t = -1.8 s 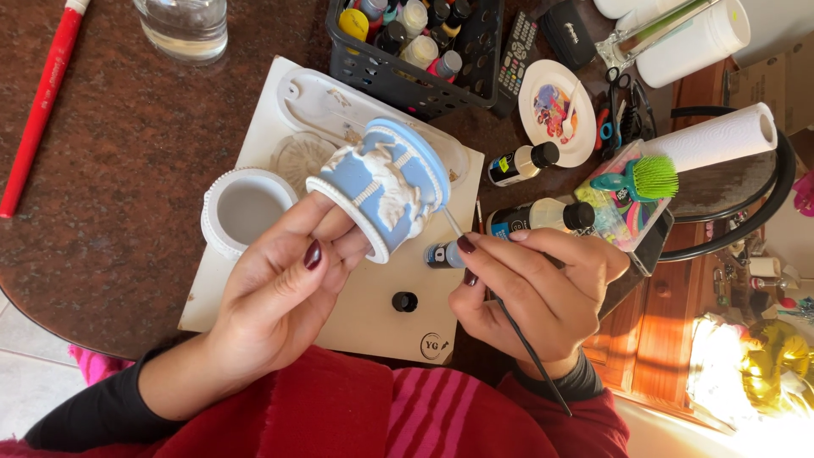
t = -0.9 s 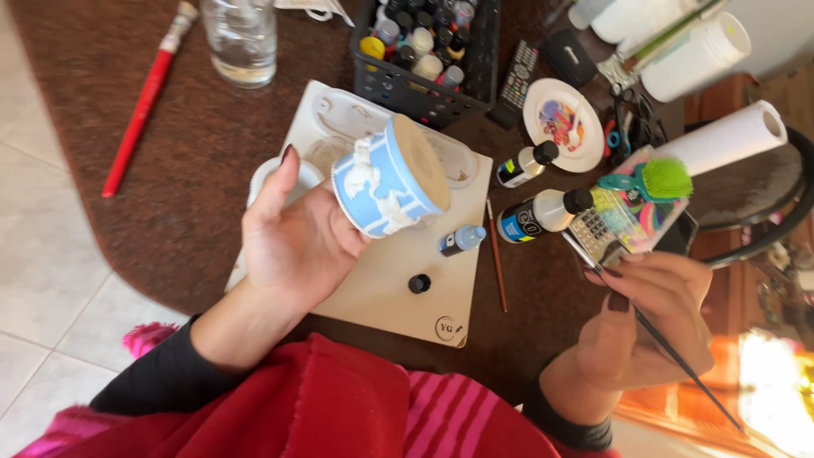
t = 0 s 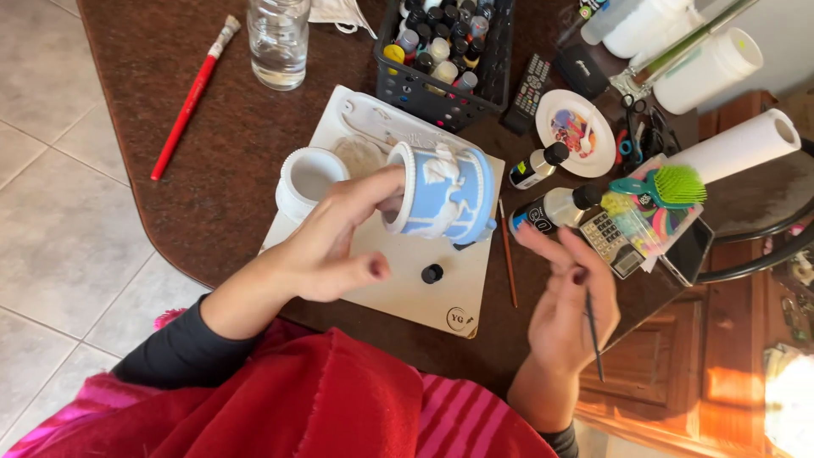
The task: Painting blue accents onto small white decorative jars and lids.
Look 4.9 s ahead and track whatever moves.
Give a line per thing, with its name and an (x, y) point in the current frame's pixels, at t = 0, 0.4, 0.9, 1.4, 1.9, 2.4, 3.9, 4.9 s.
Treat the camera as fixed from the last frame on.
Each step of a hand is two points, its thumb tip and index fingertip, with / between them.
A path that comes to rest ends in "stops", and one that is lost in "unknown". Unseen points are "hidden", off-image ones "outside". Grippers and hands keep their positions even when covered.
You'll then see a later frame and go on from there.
blue and white carousel jar: (440, 192) (441, 198) (456, 209) (459, 220) (390, 144) (406, 170) (315, 209) (320, 214)
thin black paintbrush: (590, 312) (558, 281) (526, 269) (536, 275) (609, 273) (521, 237) (437, 226) (637, 296)
white decorative jar: (312, 182) (312, 182) (312, 182) (312, 182) (312, 182) (312, 182) (402, 239) (404, 238)
left hand: (381, 270)/(424, 171) (422, 316)/(430, 201) (468, 339)/(459, 226) (457, 351)/(462, 239) (304, 230)/(371, 126) (334, 258)/(374, 156) (337, 257)/(308, 214) (353, 316)/(352, 308)
right hand: (578, 268)/(570, 234) (545, 276)/(539, 222) (501, 296)/(522, 201) (519, 303)/(527, 208) (580, 262)/(607, 220) (472, 240)/(520, 193) (394, 269)/(421, 188) (610, 285)/(636, 251)

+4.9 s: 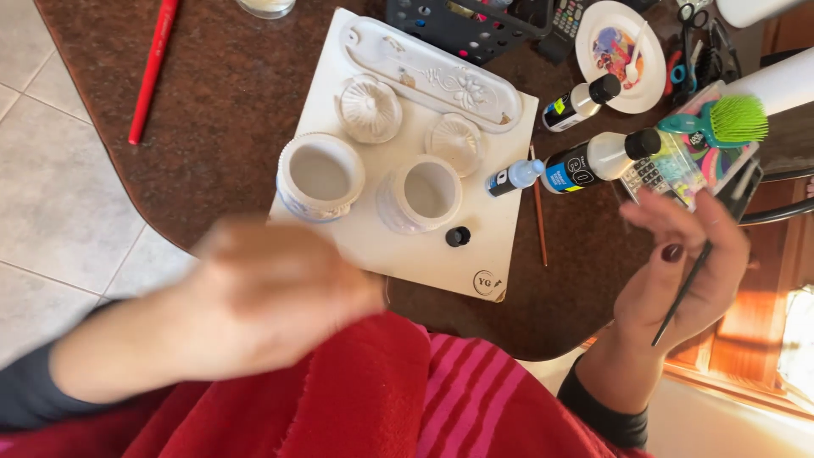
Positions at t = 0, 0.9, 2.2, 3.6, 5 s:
thin black paintbrush: (703, 257) (606, 273) (555, 254) (620, 296) (555, 206)
white ribbed conical lid: (369, 108) (369, 108) (462, 198) (513, 258) (440, 244)
small light blue paint bottle: (514, 177) (514, 177) (514, 177) (514, 177) (516, 200)
left hand: (366, 296)/(364, 286) (294, 106)/(314, 37) (425, 245)/(515, 135) (511, 292)/(540, 219) (403, 244)/(457, 192)
right hand: (670, 246)/(704, 202) (581, 245)/(597, 228) (462, 272)/(553, 184) (544, 320)/(608, 270) (507, 206)/(549, 170)

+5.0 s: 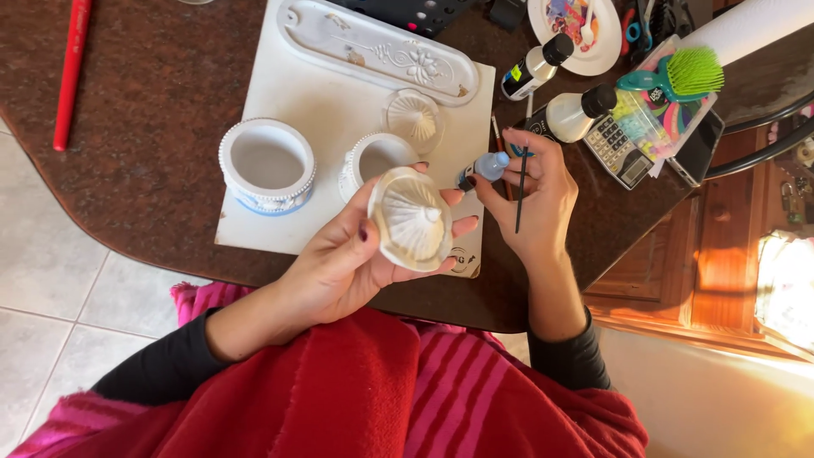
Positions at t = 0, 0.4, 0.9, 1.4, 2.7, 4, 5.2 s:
thin black paintbrush: (523, 172) (496, 246) (444, 160) (393, 76) hidden (494, 212) (520, 198)
white decorative jar: (376, 165) (376, 165) (376, 165) (368, 120) (325, 72) stops
white ribbed conical lid: (411, 219) (426, 237) (394, 301) (364, 267) (374, 212) (381, 196) (394, 166)
small light blue paint bottle: (483, 169) (474, 177) (474, 177) (474, 177) (474, 177) (472, 179) (491, 186)
left hand: (370, 221)/(421, 164) (380, 231)/(432, 189) (360, 304)/(436, 269) (371, 286)/(408, 243) (343, 214)/(382, 186) (352, 219)/(364, 172) (395, 233)/(400, 162)
right hand: (476, 177)/(514, 136) (456, 294)/(494, 229) (474, 188)/(471, 152) (376, 162)/(351, 76) (486, 191)/(528, 149) (456, 202)/(481, 168) (467, 203)/(494, 181)

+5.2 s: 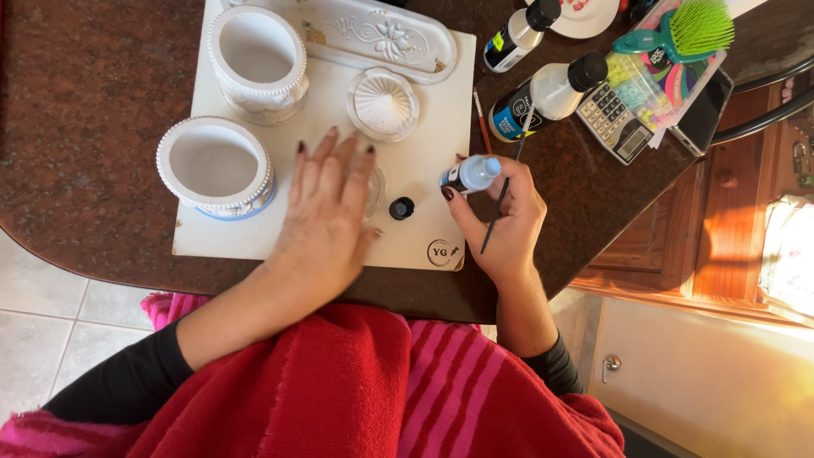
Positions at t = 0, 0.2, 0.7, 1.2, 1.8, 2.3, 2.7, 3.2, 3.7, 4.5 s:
thin black paintbrush: (506, 182) (512, 187) (519, 218) (522, 228) (525, 233) (527, 240) (524, 241) (516, 224) (508, 207) (496, 191)
small light blue paint bottle: (469, 174) (473, 179) (469, 224) (478, 227) (487, 234) (485, 239) (485, 246) (489, 241) (494, 235) (470, 245)
small black bottle cap: (401, 207) (401, 207) (423, 221) (440, 219) (455, 215) (449, 229) (447, 238) (452, 237) (458, 235) hidden
left hand: (374, 229)/(370, 153) (400, 233)/(391, 195) (417, 240)/(420, 207) (431, 232)/(437, 207) (437, 246)/(454, 198) (442, 229)/(429, 205) (437, 260)/(438, 232) (422, 240)/(422, 181) (434, 261)/(460, 213) (439, 264)/(431, 238)
right hand: (449, 191)/(476, 164) (453, 197)/(482, 167) (466, 234)/(480, 205) (468, 235)/(486, 209) (466, 249)/(487, 209) (461, 245)/(489, 216) (471, 267)/(488, 221) (553, 249)/(586, 212) (521, 229)/(503, 211) (432, 254)/(450, 236)

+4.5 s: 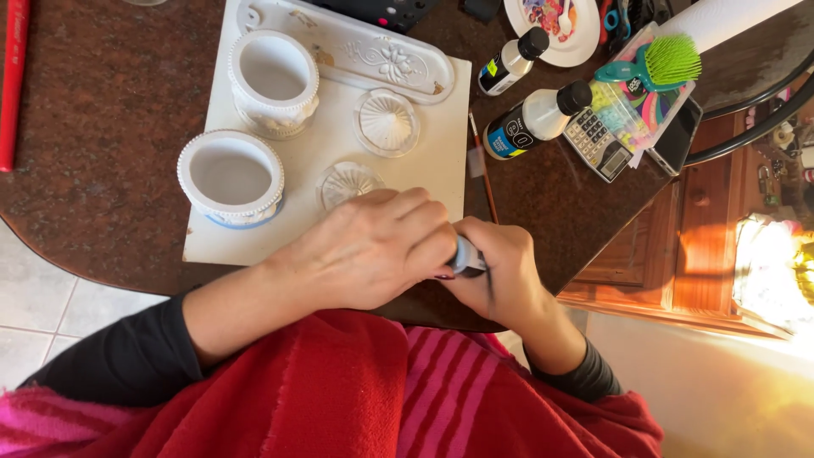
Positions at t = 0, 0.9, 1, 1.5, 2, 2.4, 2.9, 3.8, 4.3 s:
thin black paintbrush: (490, 204) (486, 217) (491, 211) (536, 193) (466, 180) (500, 257) (470, 219) (500, 255) (458, 256)
white ribbed conical lid: (350, 188) (350, 188) (350, 188) (350, 188) (350, 188) (350, 188) (350, 188) (406, 227) (378, 238)
small light blue paint bottle: (467, 253) (455, 237) (458, 235) (474, 202) (444, 148) stops
small black bottle cap: hidden (430, 233) (421, 227) (413, 199) (411, 237) (421, 249) (416, 219) (424, 218) (430, 217)
left hand: (437, 271)/(430, 245) (418, 248)/(430, 224) (423, 242)/(414, 229) (400, 199)/(401, 207) (399, 250)/(401, 221) (405, 261)/(405, 232) (381, 237)/(345, 152) (382, 294)/(389, 179) (355, 223)/(399, 213)
right hand: (429, 263)/(447, 245) (430, 241)/(448, 216) (427, 238)/(446, 213) (447, 208)/(475, 173) (427, 167)/(450, 128) (416, 263)/(445, 223) (411, 231)/(428, 193) (388, 268)/(464, 196) (388, 284)/(402, 230)

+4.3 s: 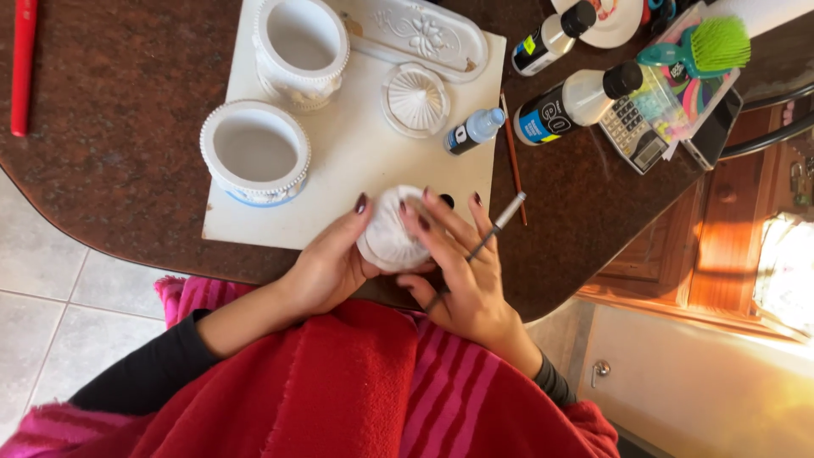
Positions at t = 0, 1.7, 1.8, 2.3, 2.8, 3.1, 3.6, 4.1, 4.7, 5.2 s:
thin black paintbrush: (476, 252) hidden (609, 162) (469, 192) (505, 224) (470, 253) (439, 282) (436, 278) stops
white ribbed conical lid: (397, 229) outside (104, 239) (315, 199) (348, 221) (355, 234) (338, 233) stops
left hand: (370, 211)/(416, 203) outside/(62, 159) (108, 220)/(225, 147) (292, 208)/(333, 172) (317, 228)/(357, 202) (338, 236)/(377, 207) (328, 236)/(374, 206) stops
right hand: (401, 276)/(420, 222) (570, 202)/(557, 175) (593, 167)/(582, 136) (451, 181)/(441, 184) (489, 220)/(481, 215) (458, 246)/(464, 245) (424, 266)/(418, 260) (419, 262)/(415, 254) stops

